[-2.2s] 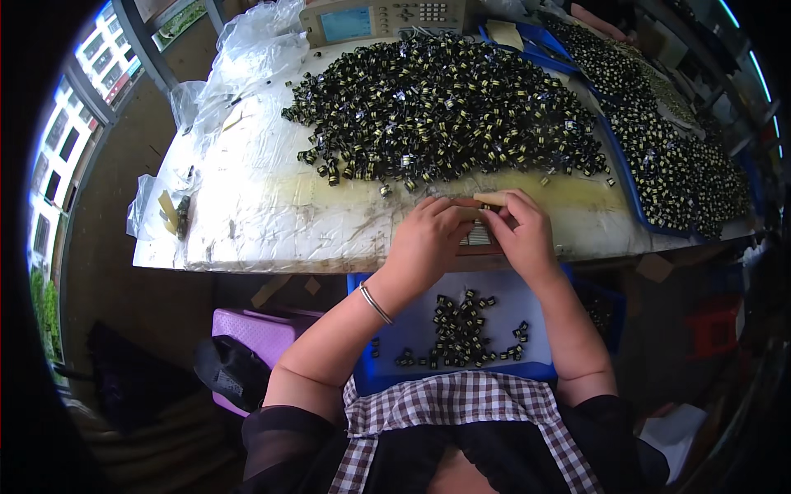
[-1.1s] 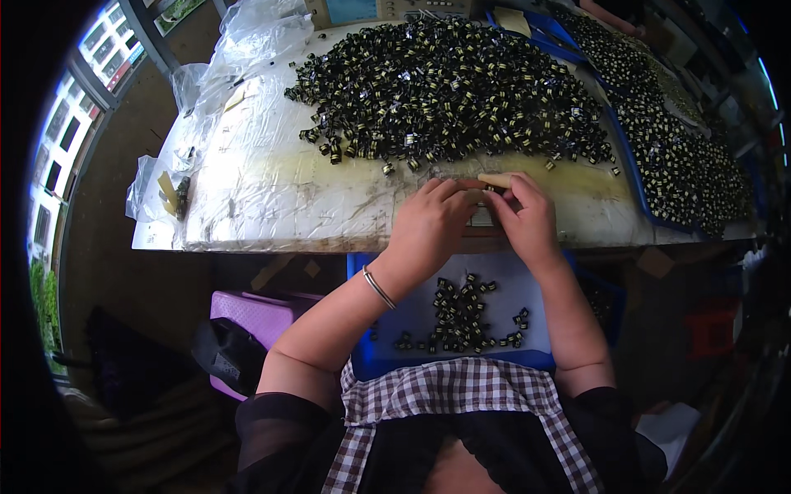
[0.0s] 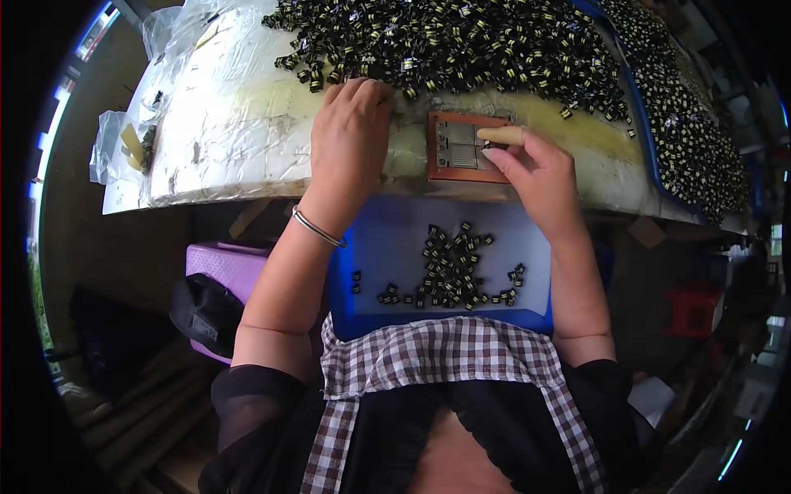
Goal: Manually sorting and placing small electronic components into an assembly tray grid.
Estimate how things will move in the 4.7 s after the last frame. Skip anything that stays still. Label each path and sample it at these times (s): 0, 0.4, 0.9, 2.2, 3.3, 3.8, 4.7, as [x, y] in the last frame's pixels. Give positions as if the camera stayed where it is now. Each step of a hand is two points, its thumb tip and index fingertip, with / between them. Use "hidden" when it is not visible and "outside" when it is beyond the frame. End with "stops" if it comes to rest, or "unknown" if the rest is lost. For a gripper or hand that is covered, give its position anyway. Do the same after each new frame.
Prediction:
black and yellow inductor: [487, 144] [470, 152] hidden hidden hidden hidden hidden
black and yellow inductor: hidden hidden hidden [499, 129] [484, 143] [481, 144] [473, 147]
left hand: [386, 102]/[384, 92] [424, 119]/[429, 104] [410, 116]/[423, 98] [476, 156]/[484, 141] [431, 110]/[433, 99] [455, 141]/[445, 136] [453, 139]/[451, 126]
right hand: [494, 150]/[489, 132] [472, 159]/[474, 146] [462, 160]/[464, 152] [504, 136]/[511, 126] [488, 154]/[483, 139] stops

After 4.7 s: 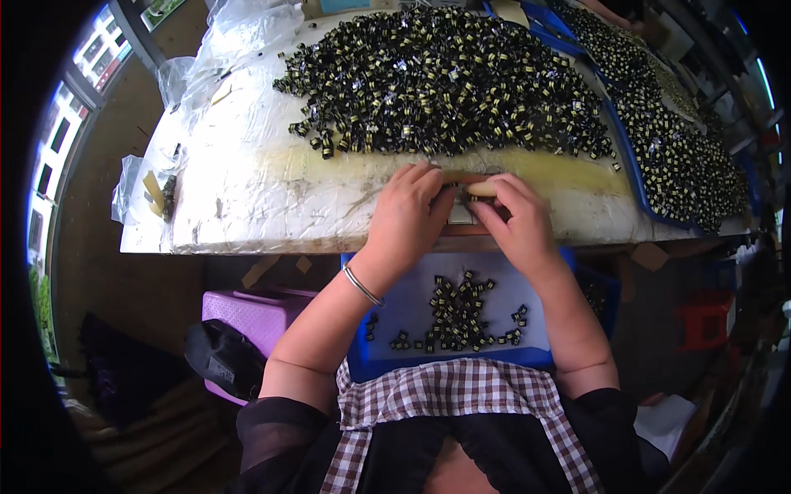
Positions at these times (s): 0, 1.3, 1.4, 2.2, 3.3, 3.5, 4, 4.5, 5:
black and yellow inductor: hidden hidden hidden hidden [472, 201] [471, 197] [483, 218] [483, 218] hidden
black and yellow inductor: hidden hidden hidden hidden [434, 166] [452, 183] [464, 199] [476, 215] [476, 215]
black and yellow inductor: hidden hidden hidden hidden hidden hidden hidden [497, 189] [463, 197]
left hand: [449, 192]/[447, 180] [447, 194]/[446, 182] [447, 193]/[448, 179] [469, 211]/[467, 202] [438, 173]/[438, 159] [449, 188]/[457, 170] [469, 206]/[475, 195] [445, 171]/[459, 150] [448, 192]/[461, 176]
right hand: [480, 205]/[477, 190] [496, 180]/[496, 168] [516, 138]/[518, 123] [498, 188]/[492, 173] [481, 206]/[478, 193] [483, 203]/[481, 191] [499, 179]/[493, 164] [491, 196]/[488, 177] [473, 206]/[470, 193]

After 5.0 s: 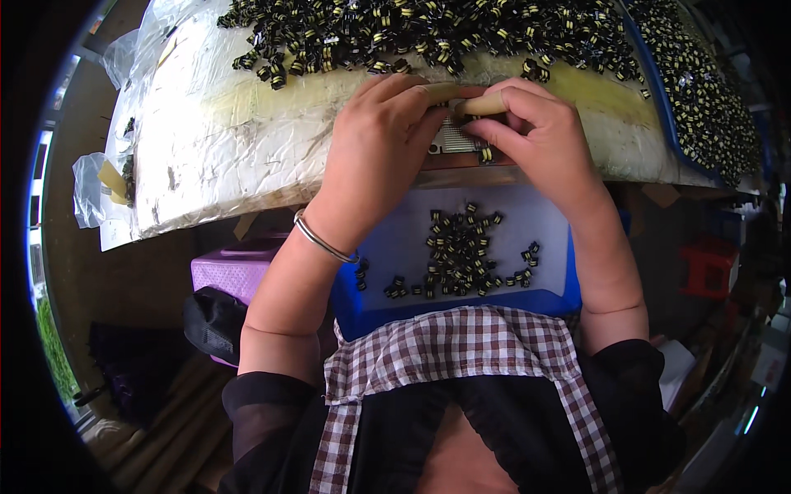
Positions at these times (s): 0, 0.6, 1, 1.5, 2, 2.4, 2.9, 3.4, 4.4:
black and yellow inductor: hidden [527, 66] [504, 94] [462, 113] hidden hidden hidden hidden hidden
black and yellow inductor: hidden hidden hidden hidden [536, 64] [519, 96] [477, 122] stops
left hand: [441, 112]/[457, 90] [469, 128]/[471, 114] [473, 128]/[476, 115] [439, 108]/[439, 98] [472, 127]/[475, 113] [468, 126]/[471, 111] [424, 82]/[418, 67] [442, 105]/[443, 83] [446, 116]/[456, 97]
right hand: [475, 129]/[470, 112] [531, 84]/[534, 71] [505, 104]/[512, 85] [480, 124]/[477, 110] [529, 68]/[544, 54] [512, 103]/[516, 84] [475, 105]/[473, 86] [492, 111]/[490, 88] [483, 128]/[480, 108]

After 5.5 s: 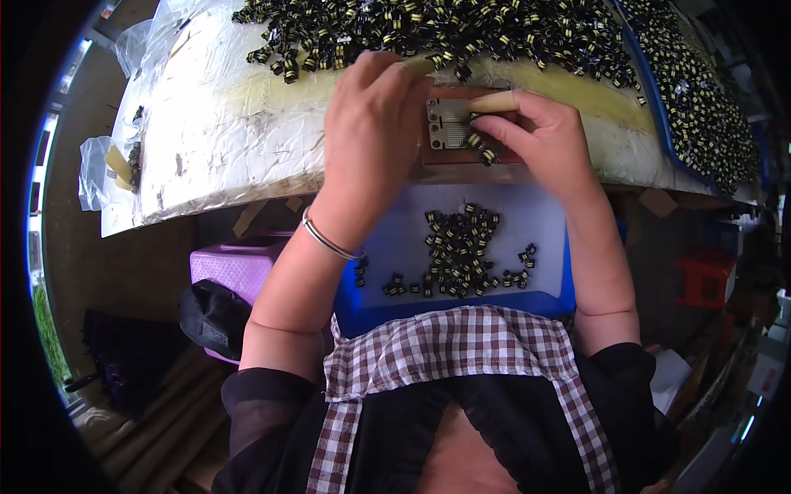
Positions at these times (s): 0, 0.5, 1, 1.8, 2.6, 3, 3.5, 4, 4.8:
black and yellow inductor: hidden hidden hidden [493, 100] [465, 97] [471, 103] hidden hidden hidden
left hand: [428, 94]/[429, 79] [435, 101]/[443, 82] [466, 123]/[474, 104] [474, 126]/[473, 116] [441, 74]/[444, 61] [448, 109]/[441, 91] [477, 126]/[482, 112] [412, 65]/[406, 61] [429, 90]/[429, 71]
right hand: [485, 115]/[478, 98] [487, 125]/[481, 112] [485, 84]/[486, 78] [502, 108]/[500, 93] [486, 104]/[487, 91] [484, 107]/[485, 85] [504, 93]/[505, 74] [483, 118]/[476, 100] [481, 125]/[475, 109]

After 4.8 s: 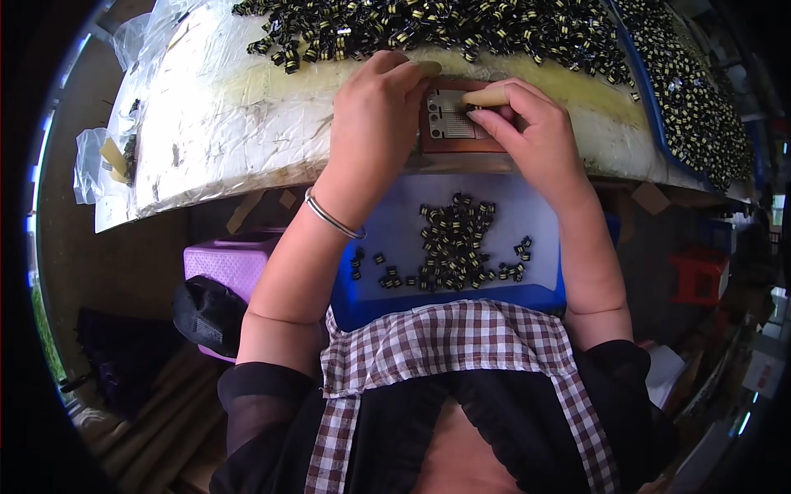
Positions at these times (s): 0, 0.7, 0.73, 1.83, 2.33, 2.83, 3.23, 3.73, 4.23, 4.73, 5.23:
black and yellow inductor: [470, 54] [468, 57] [471, 57] [492, 83] [484, 81] [485, 92] [481, 94] [485, 95] [492, 102] [468, 111] hidden
black and yellow inductor: hidden hidden hidden hidden hidden [393, 80] [415, 75] [398, 85] [382, 81] [419, 88] [465, 109]
left hand: [429, 83]/[429, 65] [473, 120]/[474, 111] [474, 119]/[476, 110] [423, 70]/[416, 32] [423, 77]/[416, 32] [399, 94]/[381, 59] [414, 81]/[414, 60] [395, 95]/[393, 69] [383, 93]/[373, 72] [423, 95]/[429, 67] [458, 119]/[475, 93]
right hand: [479, 118]/[474, 103] [464, 59]/[477, 53] [466, 58]/[478, 52] [480, 87]/[484, 65] [477, 87]/[482, 68] [481, 100]/[483, 79] [479, 101]/[481, 84] [482, 103]/[486, 88] [493, 110]/[490, 94] [480, 121]/[475, 105] [529, 63]/[541, 58]

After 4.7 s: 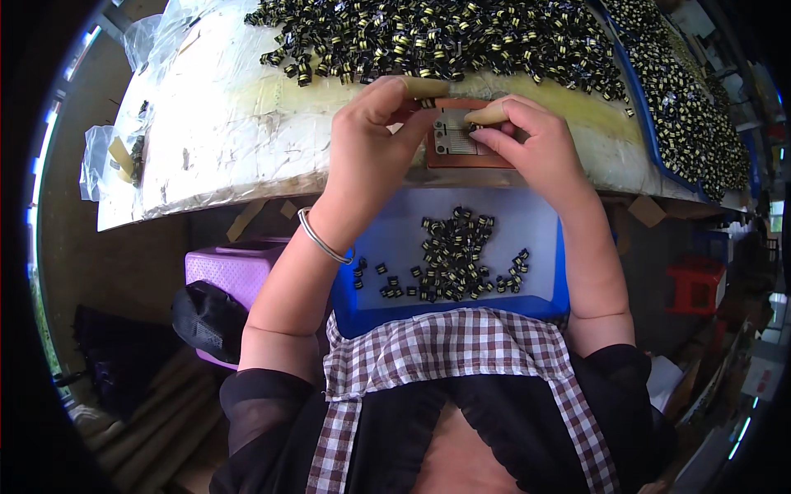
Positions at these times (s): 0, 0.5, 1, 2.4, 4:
black and yellow inductor: [425, 104] [468, 125] [450, 119] hidden hidden
left hand: [429, 111]/[436, 85] [461, 134]/[477, 110] [450, 133]/[458, 113] [470, 137]/[472, 124] unknown
right hand: [482, 136]/[477, 121] [529, 81]/[540, 76] [498, 123]/[492, 101] [498, 79]/[510, 67] unknown

